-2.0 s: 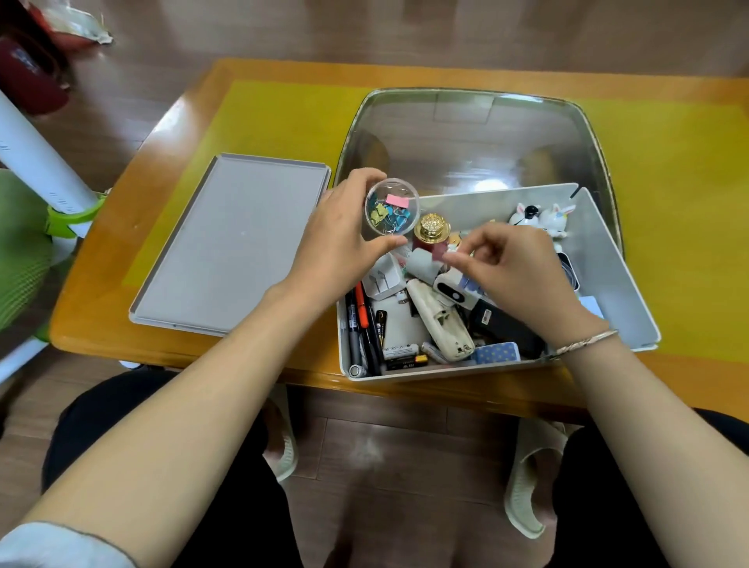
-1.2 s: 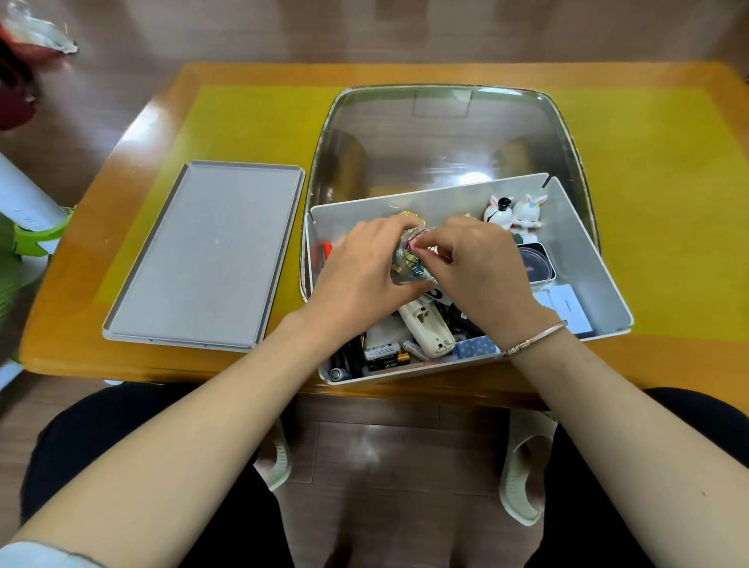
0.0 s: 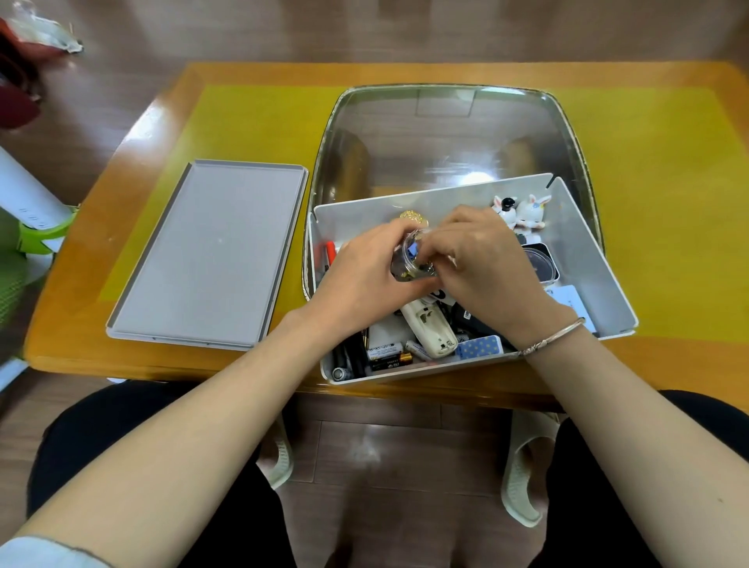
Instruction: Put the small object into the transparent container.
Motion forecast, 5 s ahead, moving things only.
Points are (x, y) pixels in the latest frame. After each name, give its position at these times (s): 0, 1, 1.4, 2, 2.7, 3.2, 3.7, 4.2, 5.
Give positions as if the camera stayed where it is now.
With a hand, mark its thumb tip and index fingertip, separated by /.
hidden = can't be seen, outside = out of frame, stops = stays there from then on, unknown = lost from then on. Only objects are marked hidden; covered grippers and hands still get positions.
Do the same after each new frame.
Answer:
clear round jar of binder clips: (411, 259) (423, 251) (407, 219) (413, 220) (415, 240) (417, 246) (427, 242) (424, 238) (439, 242)
clear round lid: (537, 265) (537, 265) (537, 265) (528, 265) (519, 252) (482, 230) (478, 208) (468, 215) (443, 238)
blue binder clip: (413, 249) (421, 248) (395, 226) (398, 228) hidden hidden hidden hidden hidden
left hand: (443, 282)/(429, 238) (454, 274)/(432, 223) (432, 240)/(416, 203) (412, 203)/(421, 201) (424, 219)/(423, 220) (432, 251)/(425, 227) (433, 225)/(435, 226) (430, 246)/(433, 225) (439, 232)/(436, 228)
right hand: (443, 256)/(424, 262) (430, 232)/(420, 219) (547, 192)/(532, 179) (528, 286)/(514, 256) (530, 238)/(529, 240) (498, 210)/(487, 194) (490, 207)/(494, 190) (481, 212)/(480, 198) (457, 230)/(459, 217)

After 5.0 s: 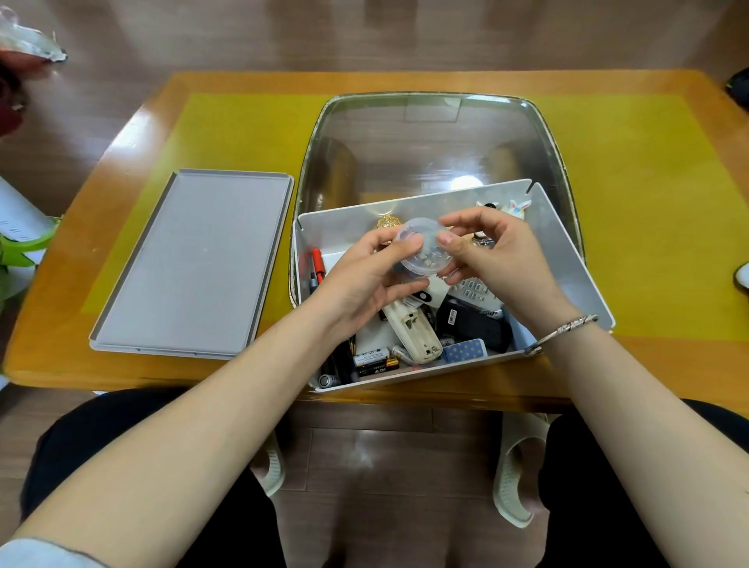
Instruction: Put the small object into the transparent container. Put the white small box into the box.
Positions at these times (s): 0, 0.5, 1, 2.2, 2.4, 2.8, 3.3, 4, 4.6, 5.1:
clear round jar of binder clips: (421, 248) (422, 245) (427, 243) (419, 240) (421, 238) (429, 241) (424, 237) (435, 245) (433, 243) (458, 225)
clear round lid: (424, 245) (424, 243) (429, 241) (433, 240) (436, 238) (444, 243) (440, 239) (448, 238) (447, 237) (480, 221)
white square charger: hidden hidden hidden hidden hidden hidden hidden (361, 286) (362, 281) (375, 349)
left hand: (420, 239)/(419, 235) (420, 241)/(420, 227) (423, 255)/(428, 250) (410, 221)/(405, 235) (418, 240)/(409, 206) (429, 253)/(415, 207) (425, 248)/(408, 204) (403, 296)/(382, 214) (362, 294)/(346, 270) (373, 286)/(377, 261)
right hand: (438, 236)/(440, 224) (433, 235)/(429, 240) (444, 221)/(426, 236) (422, 277)/(425, 206) (423, 274)/(425, 206) (431, 281)/(430, 214) (432, 247)/(422, 218) (439, 238)/(437, 216) (430, 244)/(444, 213) (458, 223)/(472, 192)

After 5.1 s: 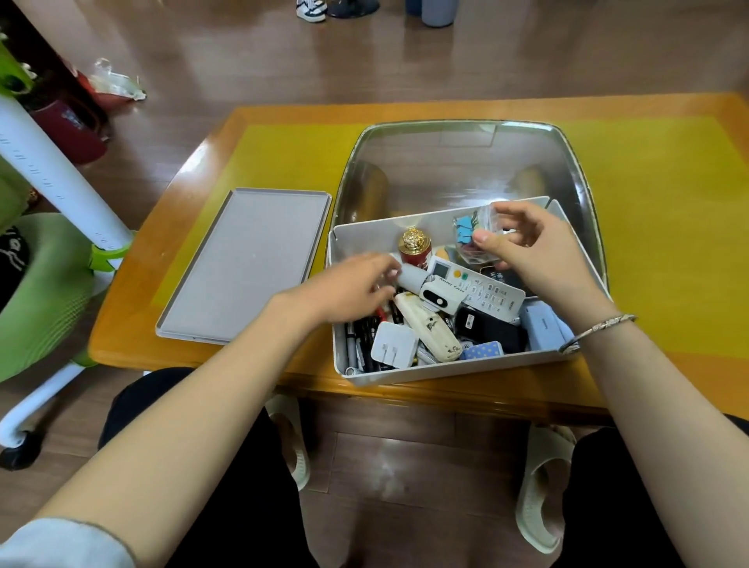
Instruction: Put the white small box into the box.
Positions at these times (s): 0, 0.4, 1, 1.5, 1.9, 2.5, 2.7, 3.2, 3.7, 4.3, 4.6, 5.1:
clear round jar of binder clips: (474, 234) (465, 237) (466, 238) (463, 237) (463, 240) (491, 285) (484, 315) (515, 310) (516, 308) (501, 262) (498, 254) (491, 251)
clear round lid: (490, 228) (480, 230) (480, 232) (478, 231) (478, 233) (491, 269) (477, 299) (504, 296) (502, 293) (503, 243) (498, 236) (495, 233)
small pink and green packet: hidden hidden hidden (366, 356) (369, 361) (383, 340) (396, 302) (394, 298) (403, 299) (406, 288) (418, 287) (384, 269)
white remote control: (479, 289) (479, 289) (479, 289) (479, 289) (479, 289) (479, 289) (440, 274) (446, 270) (492, 303) stops
left hand: (397, 289)/(402, 268) (377, 273)/(395, 257) (383, 287)/(375, 278) (387, 343)/(386, 306) (382, 366)/(380, 342) (382, 349)/(382, 332) (402, 308)/(403, 302) (398, 295)/(401, 296) (412, 297)/(411, 300) (414, 286)/(403, 292) (427, 277)/(415, 290) (383, 260)/(377, 257)
right hand: (473, 232)/(488, 206) (464, 237)/(478, 208) (464, 239)/(479, 209) (462, 237)/(476, 209) (461, 241)/(477, 209) (480, 259)/(483, 271) (461, 303)/(471, 303) (493, 308)/(500, 307) (491, 301)/(483, 296) (487, 245)/(487, 252) (486, 229)/(491, 241) (482, 226)/(491, 237)

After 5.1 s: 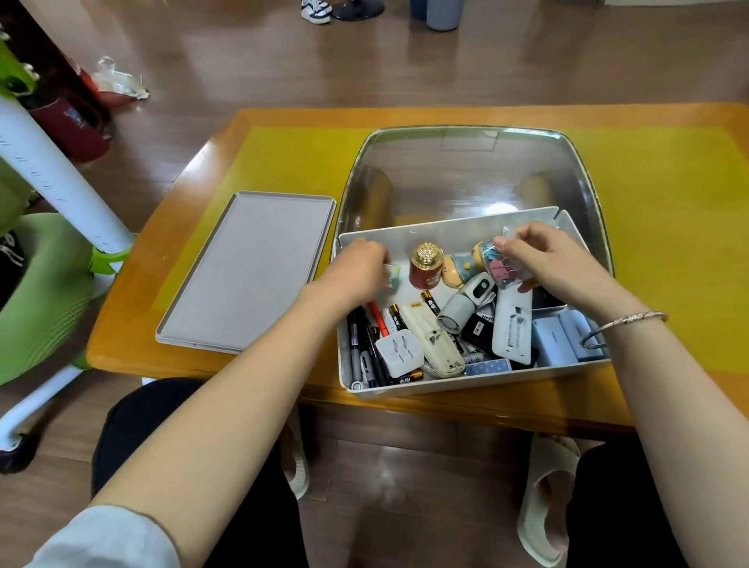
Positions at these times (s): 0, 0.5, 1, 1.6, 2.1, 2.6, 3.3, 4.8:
clear round jar of binder clips: (501, 262) (503, 261) (490, 263) (425, 254) (370, 262) (360, 276) (363, 271) (363, 271)
clear round lid: (506, 245) (511, 243) (501, 253) (439, 247) (369, 258) (357, 273) (363, 265) (363, 265)
white square charger: (400, 353) (400, 353) (400, 353) (400, 353) (400, 353) (400, 353) (400, 353) (450, 309)
red pen: (378, 317) (378, 317) (356, 273) (343, 271) (330, 270) hidden hidden (363, 332)
left hand: (389, 268)/(383, 265) (392, 284)/(399, 262) (383, 297)/(390, 285) (369, 311)/(382, 297) (378, 308)/(370, 291) (371, 301)/(355, 282) (391, 311)/(373, 301) (341, 289)/(325, 259)
right hand: (492, 236)/(500, 248) (492, 239)/(499, 247) (479, 249)/(484, 244) (425, 254)/(436, 222) (379, 280)/(372, 238) (377, 275)/(375, 268) (413, 301)/(405, 305) (435, 333)/(450, 286)

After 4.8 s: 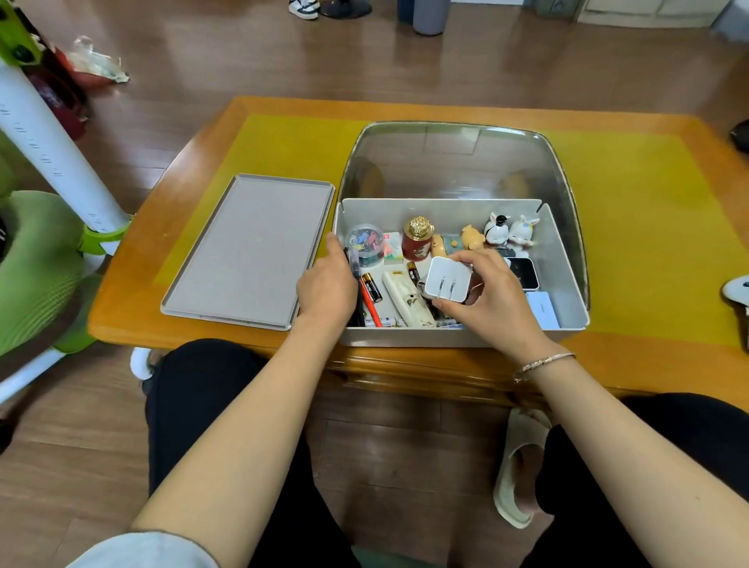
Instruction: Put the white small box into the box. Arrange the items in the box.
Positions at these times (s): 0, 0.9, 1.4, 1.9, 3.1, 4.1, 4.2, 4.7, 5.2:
white square charger: (447, 280) (463, 273) (472, 270) (509, 270) (548, 312) (543, 316) (543, 317) (547, 313) (551, 310)
cream stapler: (407, 299) (407, 299) (407, 299) (407, 299) (407, 299) (407, 299) (407, 299) (407, 299) (393, 287)
left hand: (346, 264)/(331, 235) (457, 289)/(463, 247) (456, 285)/(455, 257) (493, 274)/(482, 257) (510, 331)/(515, 310) (514, 335)/(511, 324) (518, 335)/(510, 320) (368, 268)/(366, 238) (335, 264)/(325, 234)
right hand: (434, 301)/(448, 259) (479, 294)/(470, 246) (472, 289)/(474, 254) (496, 296)/(494, 253) (561, 303)/(526, 294) (530, 287)/(534, 302) (530, 287)/(527, 295) (471, 283)/(471, 266) (385, 295)/(416, 288)

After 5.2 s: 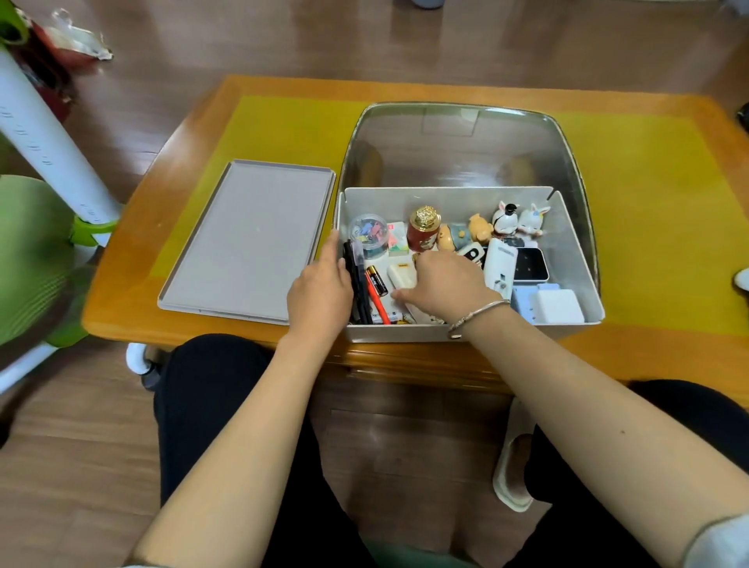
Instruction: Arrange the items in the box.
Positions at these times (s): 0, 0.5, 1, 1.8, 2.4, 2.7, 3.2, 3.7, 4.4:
white remote control: (500, 269) (500, 269) (500, 269) (484, 272) (498, 245) (444, 266) (448, 312) stops
cream stapler: (405, 285) (394, 287) (427, 266) (375, 240) (371, 239) (377, 238) (475, 233) (507, 264) (510, 272)
white and grey mini fan: (469, 254) (469, 254) (469, 254) (469, 254) (469, 254) (469, 254) (459, 258) (452, 261) (521, 237)
left hand: (339, 256)/(329, 225) (341, 255)/(331, 226) (411, 281)/(406, 238) (365, 262)/(351, 222) (359, 266)/(346, 225) (362, 258)/(353, 228) (481, 225)/(465, 222) (436, 282)/(426, 251) (487, 240)/(493, 221)
right hand: (392, 288)/(423, 281) (396, 311)/(425, 294) (451, 282)/(457, 246) (450, 287)/(491, 273) (459, 274)/(514, 243) (448, 303)/(464, 275) (485, 263)/(483, 217) (543, 262)/(525, 250) (557, 248)/(543, 219)

